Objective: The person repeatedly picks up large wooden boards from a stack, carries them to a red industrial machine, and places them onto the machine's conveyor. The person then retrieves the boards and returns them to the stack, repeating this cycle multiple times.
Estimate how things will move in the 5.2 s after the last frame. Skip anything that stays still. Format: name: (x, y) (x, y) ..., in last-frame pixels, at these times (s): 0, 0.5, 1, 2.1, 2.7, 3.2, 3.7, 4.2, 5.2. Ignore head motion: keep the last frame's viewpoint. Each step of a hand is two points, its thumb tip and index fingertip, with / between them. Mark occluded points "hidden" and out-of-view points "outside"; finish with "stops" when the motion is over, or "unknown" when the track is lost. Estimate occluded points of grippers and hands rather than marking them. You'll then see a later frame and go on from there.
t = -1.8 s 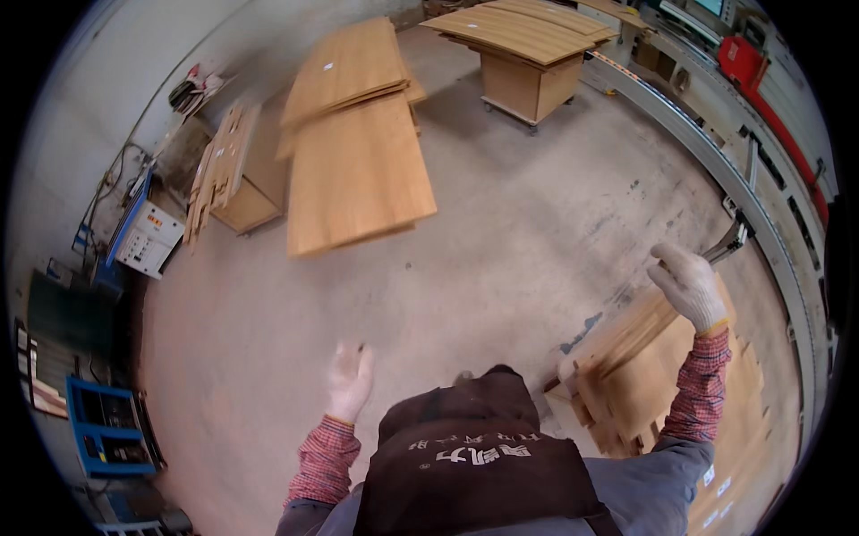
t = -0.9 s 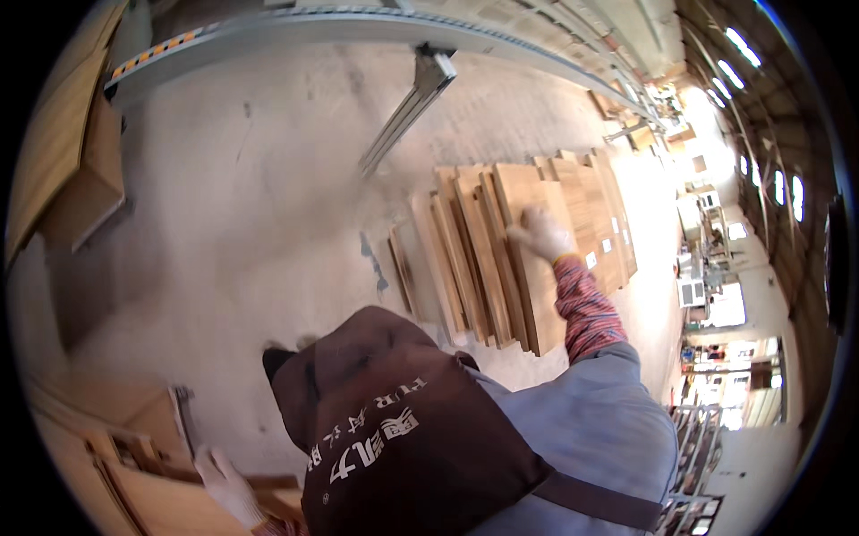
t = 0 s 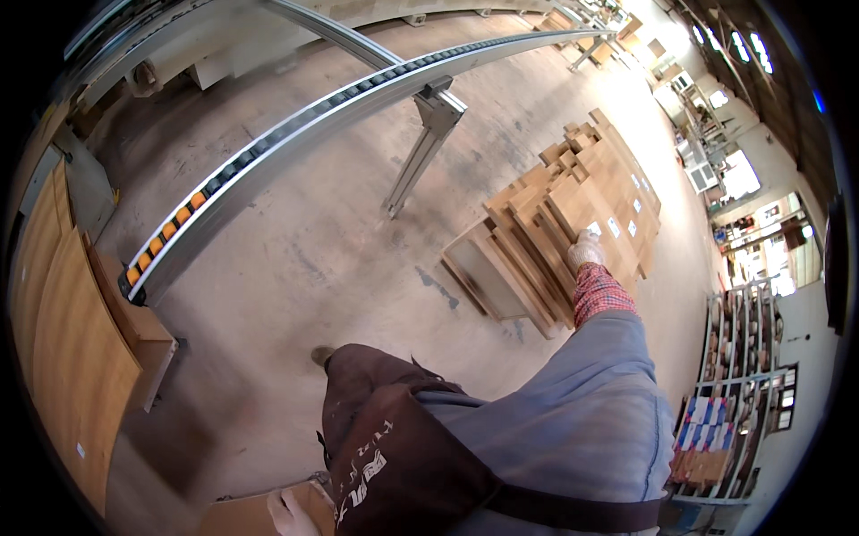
large wooden board with white label: (83, 368) (83, 368) (83, 368) (83, 368) (83, 368) (83, 368) (89, 369) (101, 363) (56, 261)
left hand: (289, 494)/(280, 492) (237, 471)/(234, 473) outside unknown
right hand: (575, 245)/(582, 239) (392, 300)/(391, 297) (185, 405)/(184, 399) (77, 440)/(81, 440) (75, 464)/(80, 464) (82, 437)/(79, 430) (125, 300)/(135, 282) (122, 269)/(140, 271) (71, 71)/(86, 68)

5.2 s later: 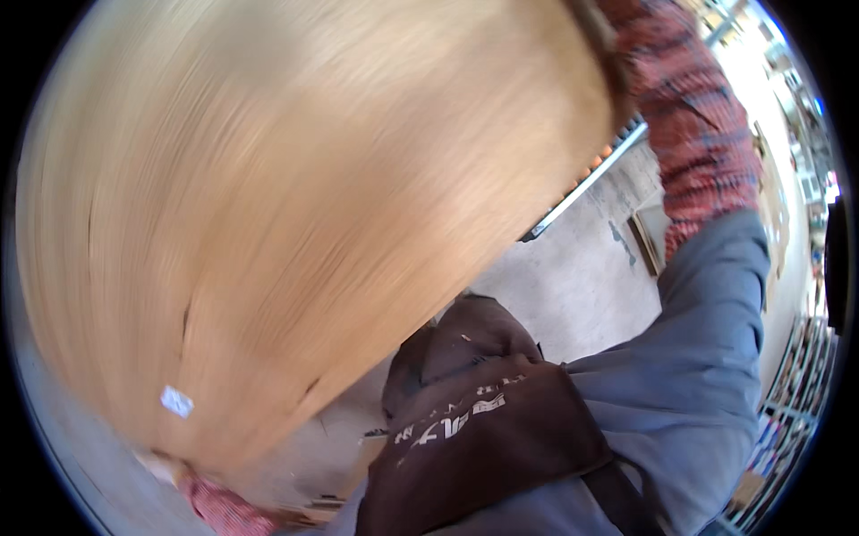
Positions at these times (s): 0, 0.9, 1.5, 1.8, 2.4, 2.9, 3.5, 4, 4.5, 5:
large wooden board with white label: (295, 188) (536, 77) (599, 129) (569, 95) (538, 54) (514, 44) (506, 39) (554, 69) (494, 52) (483, 64)
left hand: (135, 445)/(131, 435) outside/(261, 26) outside/(350, 7) outside/(332, 7) outside/(299, 13) (272, 2)/(264, 29) (277, 8)/(262, 22) (253, 75)/(260, 80) (269, 60)/(277, 64) (274, 52)/(280, 60)
right hand: outside (769, 278)/(763, 271) (740, 373)/(735, 370) (737, 355)/(731, 350) (751, 280)/(745, 278) (724, 224)/(712, 224) (715, 242)/(700, 238) (710, 241)/(697, 230) (683, 234)/(669, 223) (664, 238)/(649, 228)

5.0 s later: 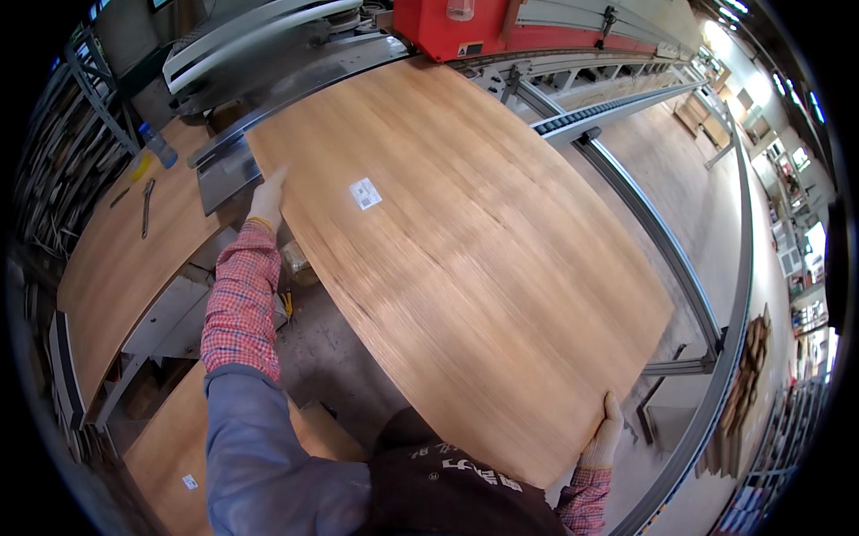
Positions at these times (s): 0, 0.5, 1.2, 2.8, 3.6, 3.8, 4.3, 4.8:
large wooden board with white label: (463, 241) (468, 257) (499, 248) (591, 125) stops
wheeled wooden cart stacked with boards: (315, 442) (315, 442) (315, 442) (315, 442) (312, 483) (314, 489) (309, 473) (294, 463)
left hand: (285, 168)/(290, 174) (299, 179)/(307, 179) (338, 163)/(346, 163) outside (468, 519)/(454, 511) (460, 525)/(447, 517) (449, 535)/(437, 527) outside
right hand: (613, 391)/(602, 381) (613, 393)/(601, 383) (632, 373)/(623, 364) (598, 272)/(583, 284) unknown

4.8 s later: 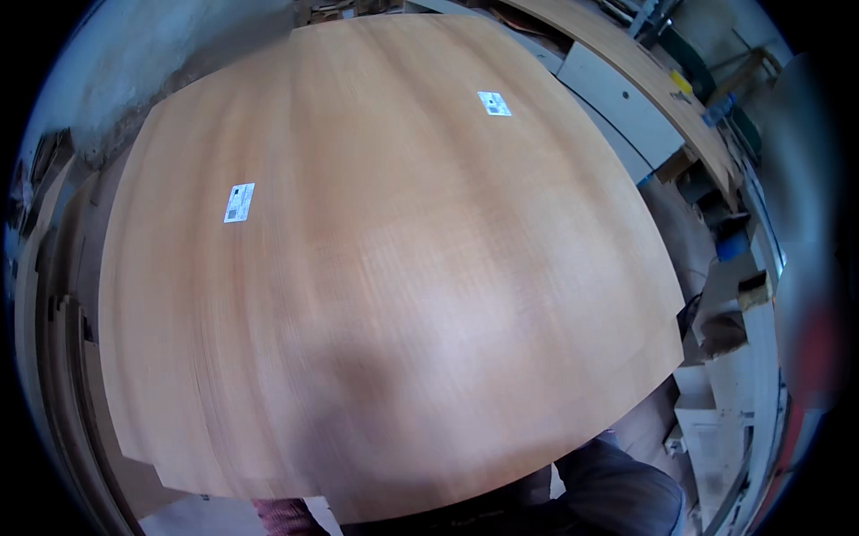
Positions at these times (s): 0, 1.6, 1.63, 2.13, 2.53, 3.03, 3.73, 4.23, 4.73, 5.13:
wooden board with white label: (490, 194) (375, 233) (382, 229) (402, 215) (452, 269) (504, 348) (722, 380) (748, 397) (764, 396) (752, 390)
wheeled wooden cart stacked with boards: (376, 261) (300, 223) stops
left hand: (237, 454)/(250, 439) (161, 239)/(153, 221) (162, 241)/(153, 223) (208, 323)/(182, 301) (261, 457)/(223, 434) (331, 517)/(350, 496) (611, 444)/(589, 425) (707, 419)/(688, 413) (697, 396)/(688, 393) (749, 229)/(737, 232)

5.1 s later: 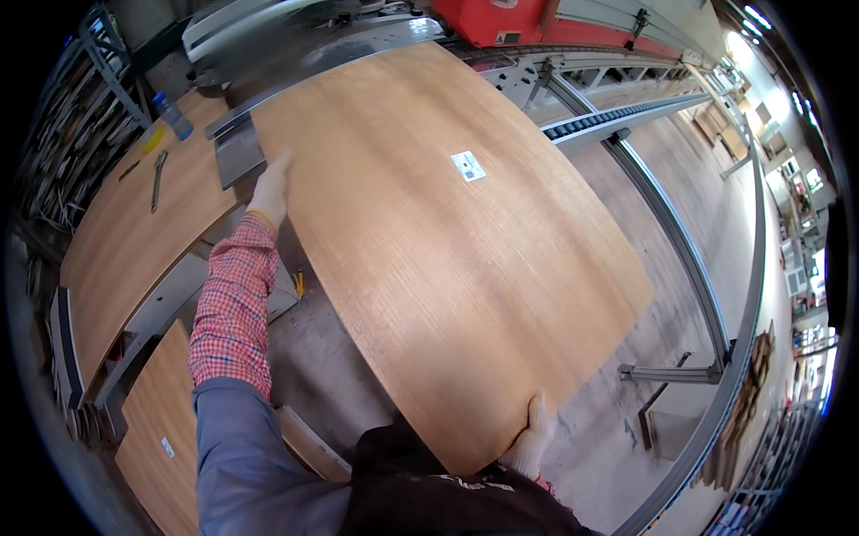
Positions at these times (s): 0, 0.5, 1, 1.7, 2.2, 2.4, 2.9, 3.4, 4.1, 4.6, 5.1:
wooden board with white label: (450, 234) (474, 219) (519, 197) (580, 170) (693, 104) stops
wooden board with white label: outside outside outside outside outside outside outside outside (330, 512) (350, 496) (485, 380)
left hand: (283, 154)/(291, 156) (328, 134)/(332, 141) (371, 111)/(376, 117) (477, 83)/(470, 87) (507, 123)/(485, 99) (340, 351)/(301, 356) outside outside outside outside (369, 506)/(371, 501)
right hand: (545, 396)/(530, 385) (581, 375)/(569, 367) (619, 327)/(609, 319) (677, 265)/(666, 260) (664, 252)/(655, 249) (600, 247)/(592, 250) (467, 401)/(465, 398) (377, 467)/(382, 464) (389, 441)/(392, 428) (482, 428)/(480, 405) (589, 297)/(584, 291)

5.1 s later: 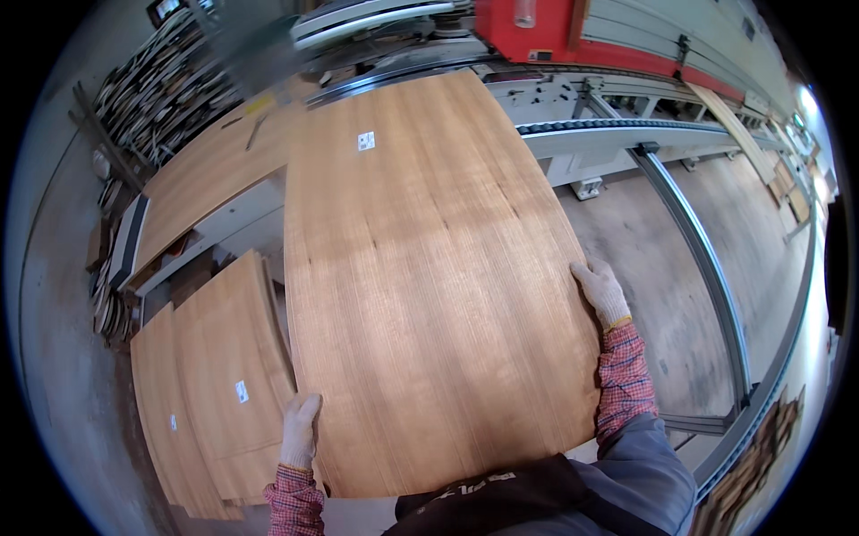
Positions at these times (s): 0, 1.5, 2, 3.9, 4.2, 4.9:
wooden board with white label: (429, 268) (404, 163) (481, 131) (627, 160) stops
shorter wooden board with white label: (228, 355) (228, 355) (228, 355) (228, 355) (240, 373) (258, 365)
left hand: (315, 400)/(321, 402) (353, 129)/(358, 138) (416, 113)/(419, 127) (315, 424)/(296, 433) (282, 458)/(270, 466) (225, 435)/(215, 441)
right hand: (574, 265)/(576, 268) (523, 400)/(527, 390) (596, 378)/(593, 374) (548, 277)/(543, 280) (434, 351)/(437, 354) (317, 391)/(336, 379)

